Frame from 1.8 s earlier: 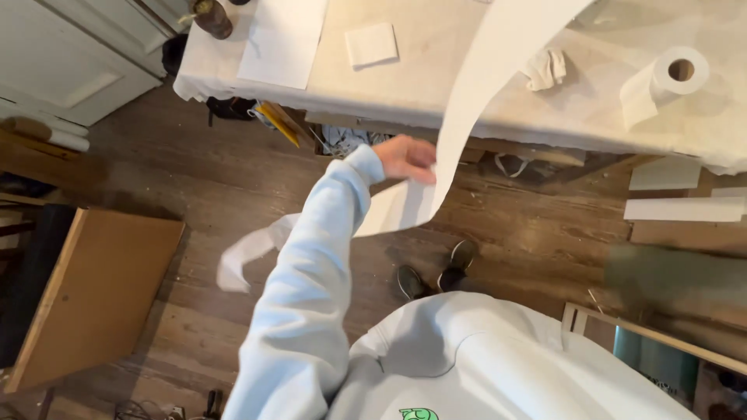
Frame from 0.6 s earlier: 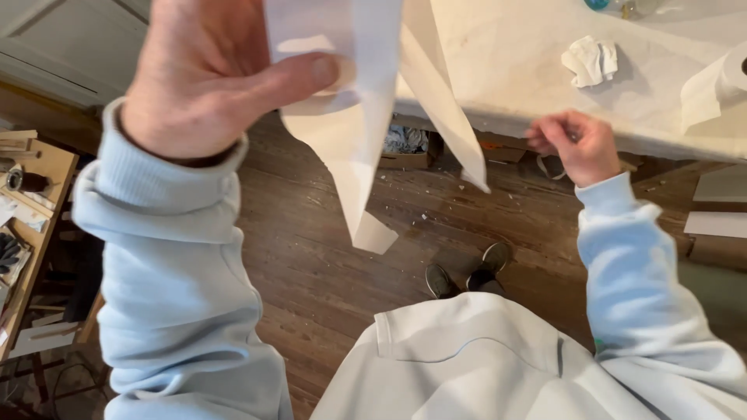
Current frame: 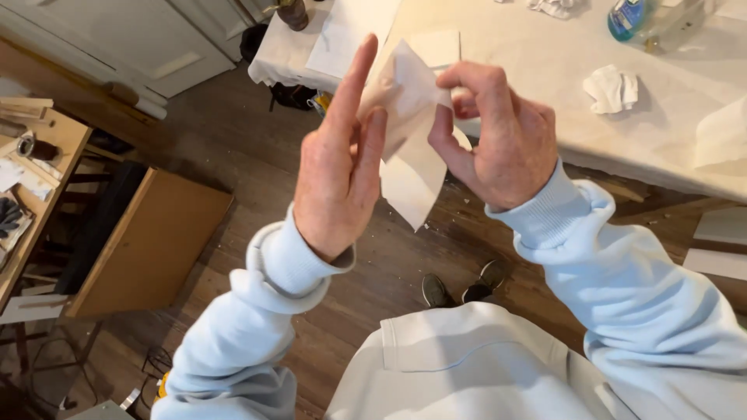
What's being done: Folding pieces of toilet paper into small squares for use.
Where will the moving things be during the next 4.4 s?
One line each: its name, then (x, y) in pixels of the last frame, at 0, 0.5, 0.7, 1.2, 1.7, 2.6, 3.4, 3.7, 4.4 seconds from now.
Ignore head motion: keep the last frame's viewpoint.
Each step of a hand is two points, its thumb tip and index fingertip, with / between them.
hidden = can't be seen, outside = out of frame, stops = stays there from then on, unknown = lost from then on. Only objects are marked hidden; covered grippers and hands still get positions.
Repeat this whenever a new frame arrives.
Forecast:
strip of white toilet paper: (409, 128) (418, 167) (424, 175) (407, 199) (396, 206) (452, 217) (550, 218) (525, 216) (441, 216)
left hand: (376, 116)/(356, 53) (369, 170)/(370, 113) (373, 172)/(375, 138) (371, 197)/(375, 179) (354, 213)/(362, 193) (404, 222)/(407, 164) (494, 183)/(501, 178) (472, 170)/(468, 185) (410, 159)/(412, 166)
right hand: (431, 111)/(456, 78) (429, 117)/(429, 126) (437, 133)/(426, 144) (402, 168)/(395, 151) (410, 170)/(402, 184) (470, 188)/(423, 123) (553, 181)/(495, 115) (563, 159)/(512, 109) (536, 201)/(507, 194)

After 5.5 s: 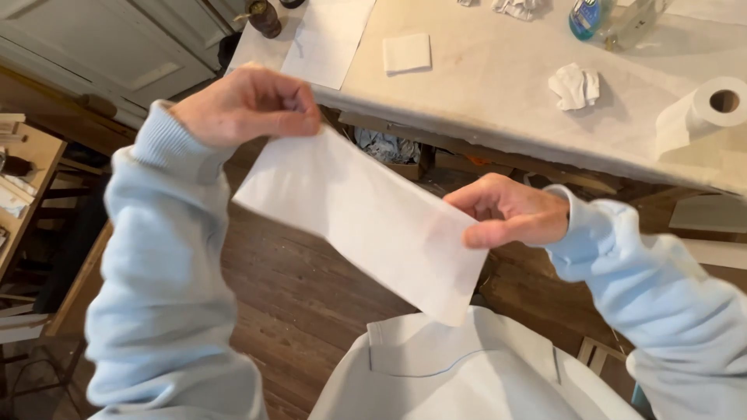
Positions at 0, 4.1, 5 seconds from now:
strip of white toilet paper: (362, 216) (453, 300) (455, 261)
left hand: (308, 125)/(313, 131) (297, 298)/(303, 308) (413, 203)/(437, 214)
right hand: (465, 236)/(437, 232) (608, 234)/(610, 238) (457, 258)/(453, 238)

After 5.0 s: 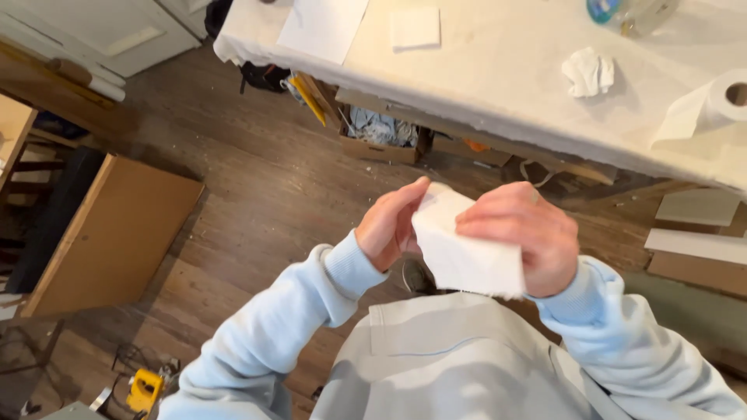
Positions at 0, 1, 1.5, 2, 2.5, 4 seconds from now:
strip of white toilet paper: (461, 247) (476, 182) (465, 186) (454, 181) (457, 174) (468, 194)
left hand: (418, 187)/(441, 198) (439, 213)/(437, 187) (439, 189)/(446, 174) (442, 192)/(442, 179) (425, 201)/(389, 146) (439, 183)/(453, 163)
right hand: (466, 245)/(463, 223) (491, 200)/(486, 176) (485, 205)/(485, 178) (472, 190)/(477, 174) (492, 181)/(490, 165) (501, 166)/(528, 126)

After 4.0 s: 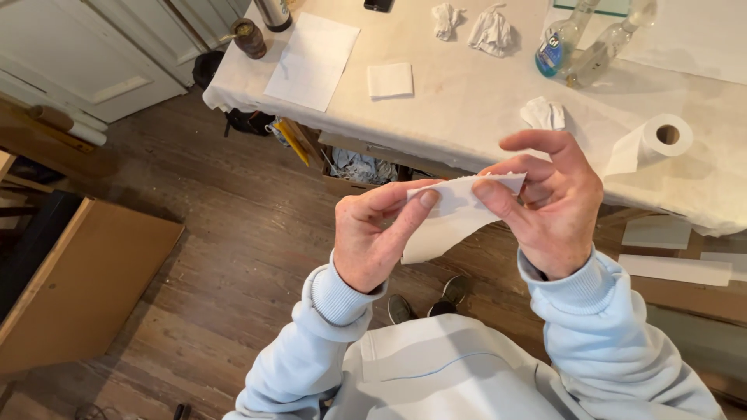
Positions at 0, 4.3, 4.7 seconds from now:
strip of white toilet paper: (455, 210) (467, 229) (460, 213)
left hand: (429, 200)/(441, 183) (325, 284)/(325, 228) (396, 255)/(385, 202)

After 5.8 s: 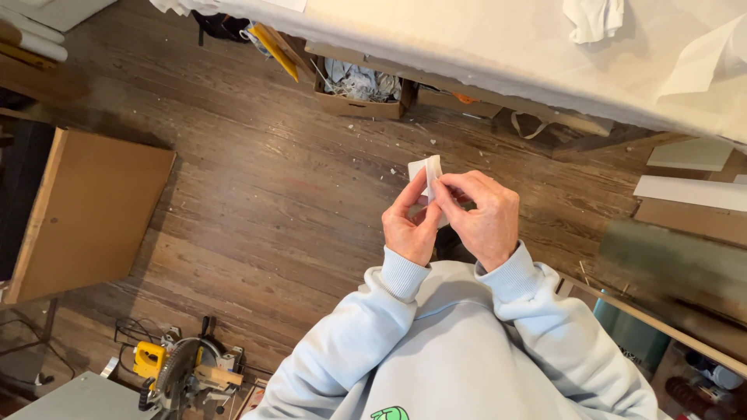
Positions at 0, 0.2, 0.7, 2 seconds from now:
strip of white toilet paper: (427, 177) (425, 180) (429, 178) (423, 204)
left hand: (439, 198)/(426, 166) (439, 198)/(426, 166) (432, 198)/(428, 168) (424, 196)/(412, 156)
right hand: (436, 186)/(441, 180) (439, 186)/(443, 180) (439, 188)/(444, 182) (446, 178)/(450, 165)

